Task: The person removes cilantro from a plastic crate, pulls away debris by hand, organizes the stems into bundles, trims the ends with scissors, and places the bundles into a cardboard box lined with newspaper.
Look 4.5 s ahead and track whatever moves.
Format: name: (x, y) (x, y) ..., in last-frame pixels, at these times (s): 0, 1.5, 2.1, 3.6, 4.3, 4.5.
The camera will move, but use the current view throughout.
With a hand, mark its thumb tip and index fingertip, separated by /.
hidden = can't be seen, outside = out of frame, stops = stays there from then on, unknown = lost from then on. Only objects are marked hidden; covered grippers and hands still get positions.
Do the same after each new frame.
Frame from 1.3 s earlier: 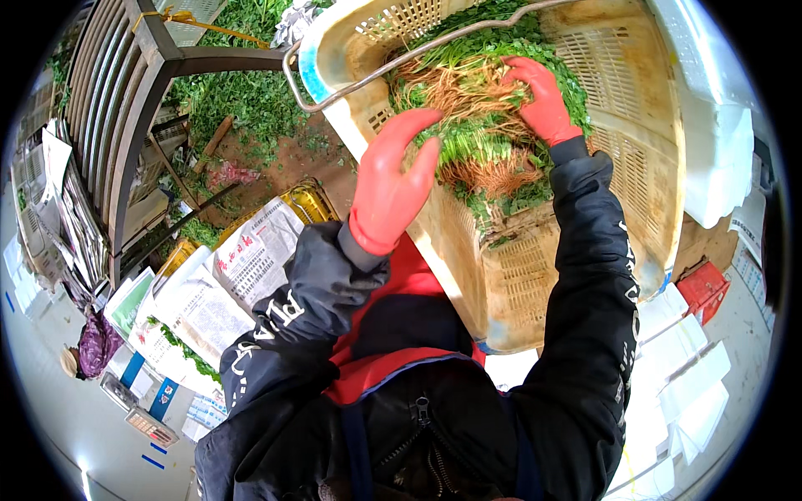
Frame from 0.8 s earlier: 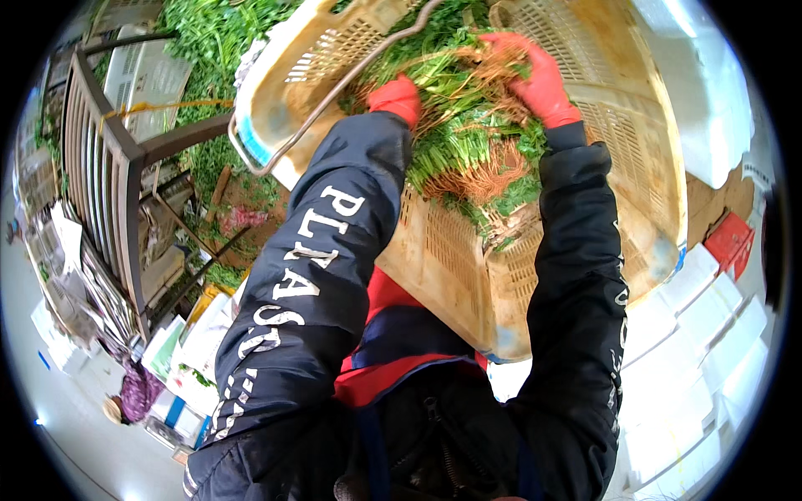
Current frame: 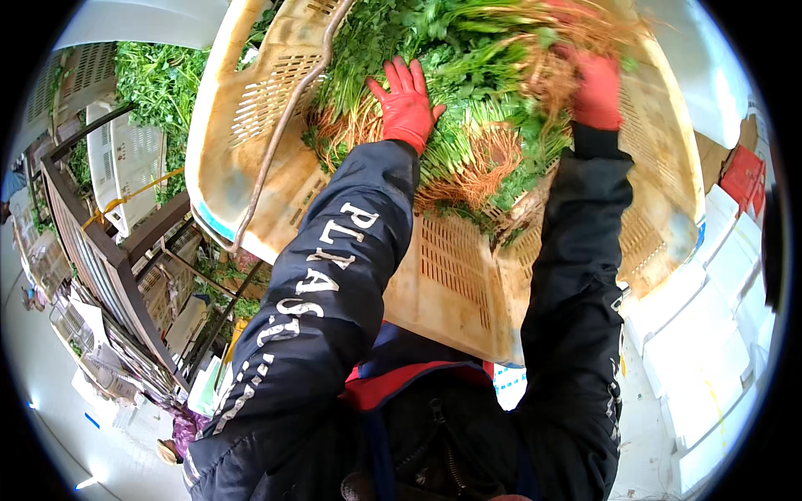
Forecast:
large bunch of cilantro with roots: (508, 44) (90, 353) (113, 291) stops
left hand: (442, 104)/(413, 61) (89, 365)/(85, 338) (104, 324)/(98, 313) (115, 336)/(102, 321) (131, 351)/(114, 328) (107, 315)/(89, 296)
right hand: (565, 64)/(554, 46) (44, 297)/(47, 289) (74, 238)/(75, 231) (102, 290)/(102, 289) (60, 217)/(59, 216) (90, 259)/(89, 267)

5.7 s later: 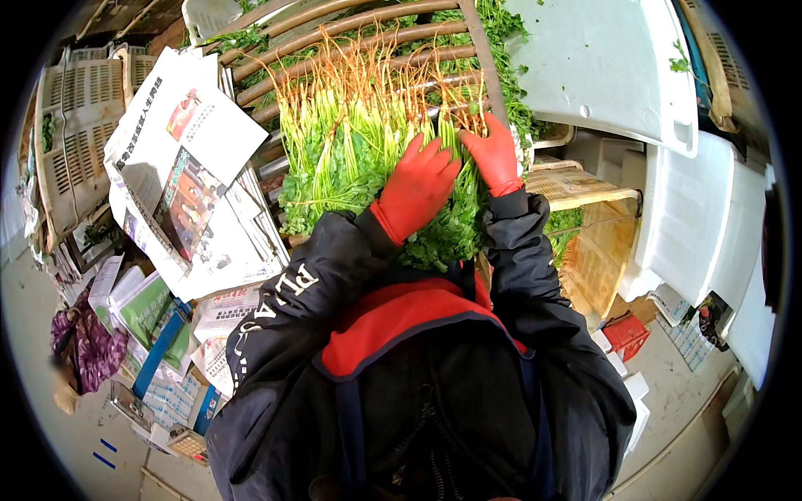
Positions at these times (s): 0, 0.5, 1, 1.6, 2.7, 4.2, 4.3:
smaller bundle of cilantro with roots: hidden (454, 154) (459, 155) (449, 162) (463, 189) (418, 155) (418, 154)
left hand: (445, 181)/(453, 164) (435, 178)/(444, 160) (410, 180)/(419, 152) (408, 177)/(419, 153) (402, 145)/(399, 127) (370, 102)/(361, 103) (373, 101)/(363, 102)
right hand: (462, 130)/(477, 113) (433, 105)/(448, 95) (438, 107)/(444, 98) (427, 116)/(432, 104) (480, 114)/(476, 125) (395, 86)/(398, 79) (395, 86)/(399, 79)

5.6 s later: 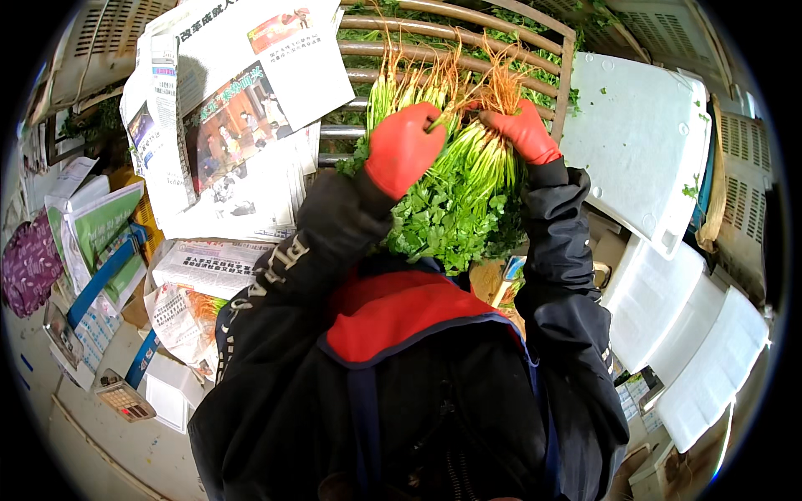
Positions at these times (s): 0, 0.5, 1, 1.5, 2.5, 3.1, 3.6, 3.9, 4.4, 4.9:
left hand: (440, 127)/(435, 113) (458, 138)/(457, 135) (462, 127)/(445, 117) (458, 126)/(443, 109) (463, 117)/(439, 93) (455, 127)/(444, 103) (462, 134)/(464, 88) (438, 120)/(437, 87) (456, 123)/(459, 93) (464, 98)/(442, 85)
right hand: (483, 115)/(475, 107) (492, 123)/(488, 116) (478, 122)/(481, 115) (486, 111)/(485, 112) (485, 115)/(483, 105) (485, 112)/(483, 105) (468, 102)/(470, 99) (482, 107)/(486, 101) (479, 111)/(483, 105) (507, 135)/(515, 125)

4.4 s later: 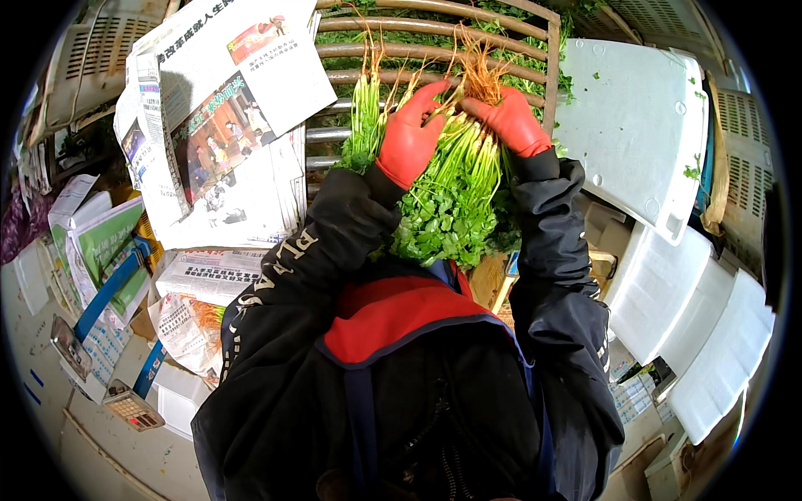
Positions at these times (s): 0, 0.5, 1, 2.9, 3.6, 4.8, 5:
left hand: (441, 117)/(442, 86) (449, 91)/(425, 81) (459, 98)/(443, 89) unknown
right hand: (464, 103)/(469, 97) (495, 125)/(503, 115) (494, 114)/(500, 109) (492, 129)/(491, 114) (497, 128)/(493, 115) (479, 111)/(486, 104) (487, 112)/(483, 105)

